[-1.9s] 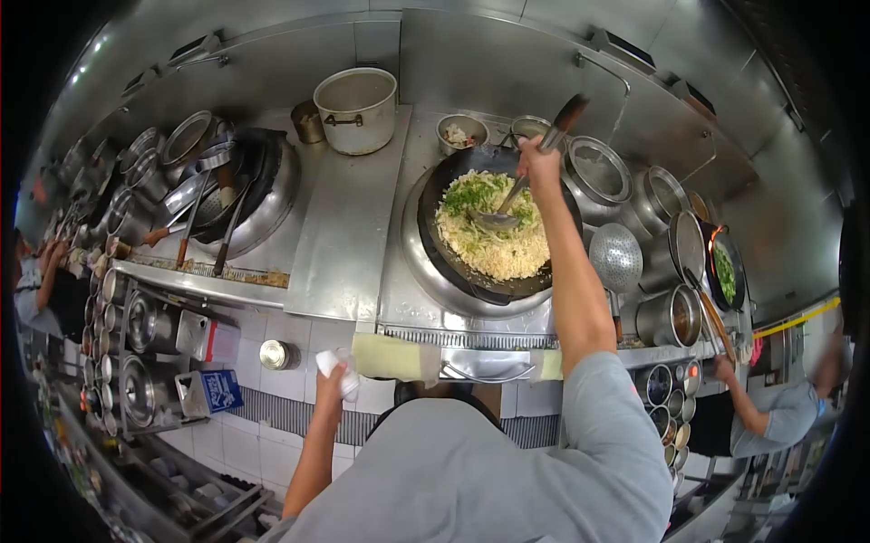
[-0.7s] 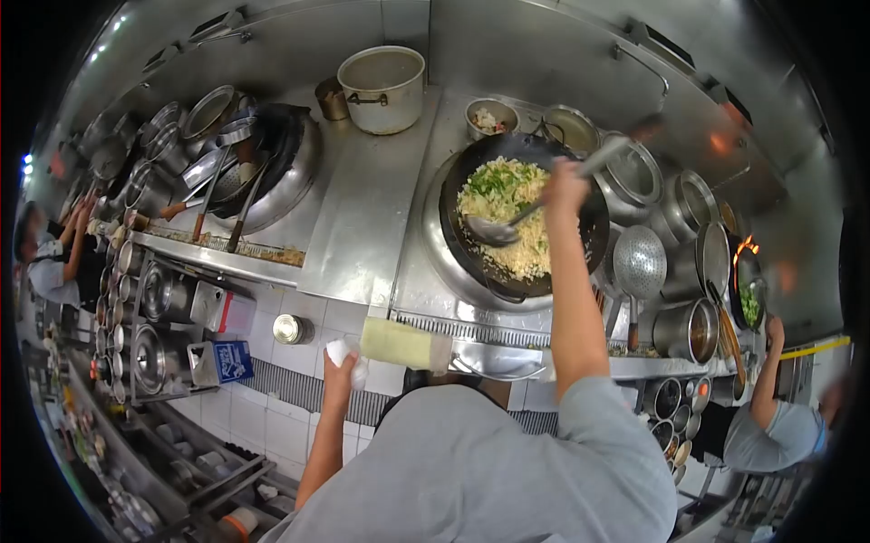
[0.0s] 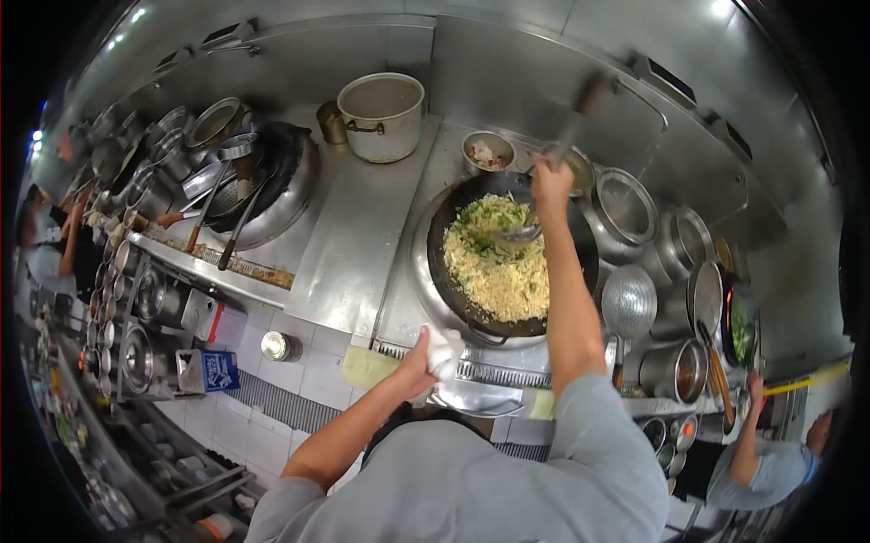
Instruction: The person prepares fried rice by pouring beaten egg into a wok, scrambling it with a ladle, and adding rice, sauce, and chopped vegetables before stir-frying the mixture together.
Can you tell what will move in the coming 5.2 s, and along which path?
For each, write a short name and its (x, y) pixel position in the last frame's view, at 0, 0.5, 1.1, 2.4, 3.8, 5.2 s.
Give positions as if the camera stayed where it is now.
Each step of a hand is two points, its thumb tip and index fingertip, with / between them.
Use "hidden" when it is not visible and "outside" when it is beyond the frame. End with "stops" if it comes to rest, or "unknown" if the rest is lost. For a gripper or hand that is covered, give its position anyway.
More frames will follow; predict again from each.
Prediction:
black wok with fried rice: (510, 255) (521, 254) (509, 275) (509, 257) stops
long metal ladle with dark handle: (549, 174) (585, 215) (564, 284) (557, 238) (597, 276) (524, 195)
white folded cloth: (440, 353) (468, 318) (454, 337) (465, 319) (361, 364) (426, 357)
left hand: (426, 324)/(450, 333) (479, 312)/(475, 309) (459, 334)/(459, 326) (471, 309)/(471, 309) (374, 359)/(364, 346) (413, 327)/(430, 333)
right hand: (530, 160)/(535, 172) (567, 189)/(571, 202) (572, 246)/(575, 267) (556, 209)/(563, 223) (601, 247)/(603, 264) (527, 163)/(530, 175)

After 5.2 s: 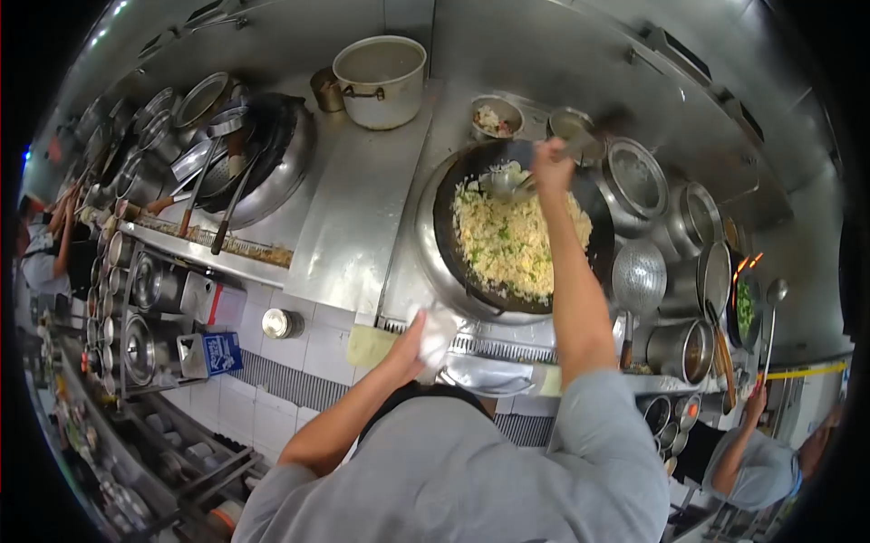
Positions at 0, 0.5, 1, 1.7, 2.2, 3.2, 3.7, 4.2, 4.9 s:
black wok with fried rice: (521, 227) (527, 228) (501, 241) (500, 251) (516, 234) (521, 224) stops
long metal ladle with dark handle: (541, 166) (604, 224) (580, 286) (620, 312) (586, 302) (548, 323) (547, 300) (532, 278) (562, 331)
white folded cloth: (436, 338) (470, 296) (464, 315) (452, 331) (462, 314) (457, 329) (375, 352) (365, 342) (350, 342)
left hand: (422, 307)/(440, 312) (480, 280)/(481, 283) (470, 311)/(467, 306) (457, 334)/(457, 321) (466, 314)/(464, 303) (467, 310)/(474, 313) (382, 347)/(383, 333) (368, 335)/(368, 322) (359, 334)/(357, 321)
right hand: (545, 131)/(548, 144) (602, 202)/(606, 217) (604, 244)/(605, 266) (643, 268)/(640, 293) (598, 263)/(600, 283) (562, 320)/(541, 320) (544, 315)/(564, 289) (530, 281)/(543, 252) (566, 356)/(577, 324)

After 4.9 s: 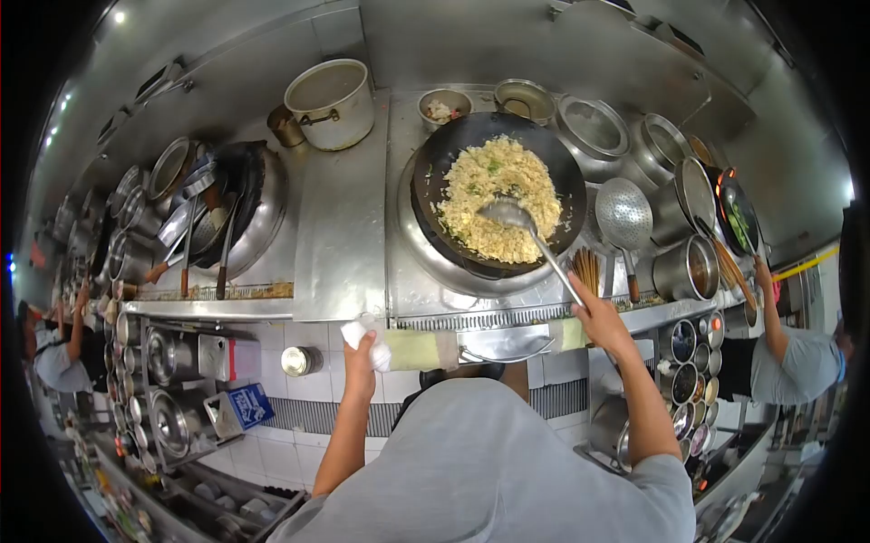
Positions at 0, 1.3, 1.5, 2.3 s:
long metal ladle with dark handle: (559, 273) (539, 163) (544, 161) (565, 158)
right hand: (571, 295)/(570, 262) (535, 115)/(543, 132) (534, 119)/(544, 136) (558, 118)/(568, 136)

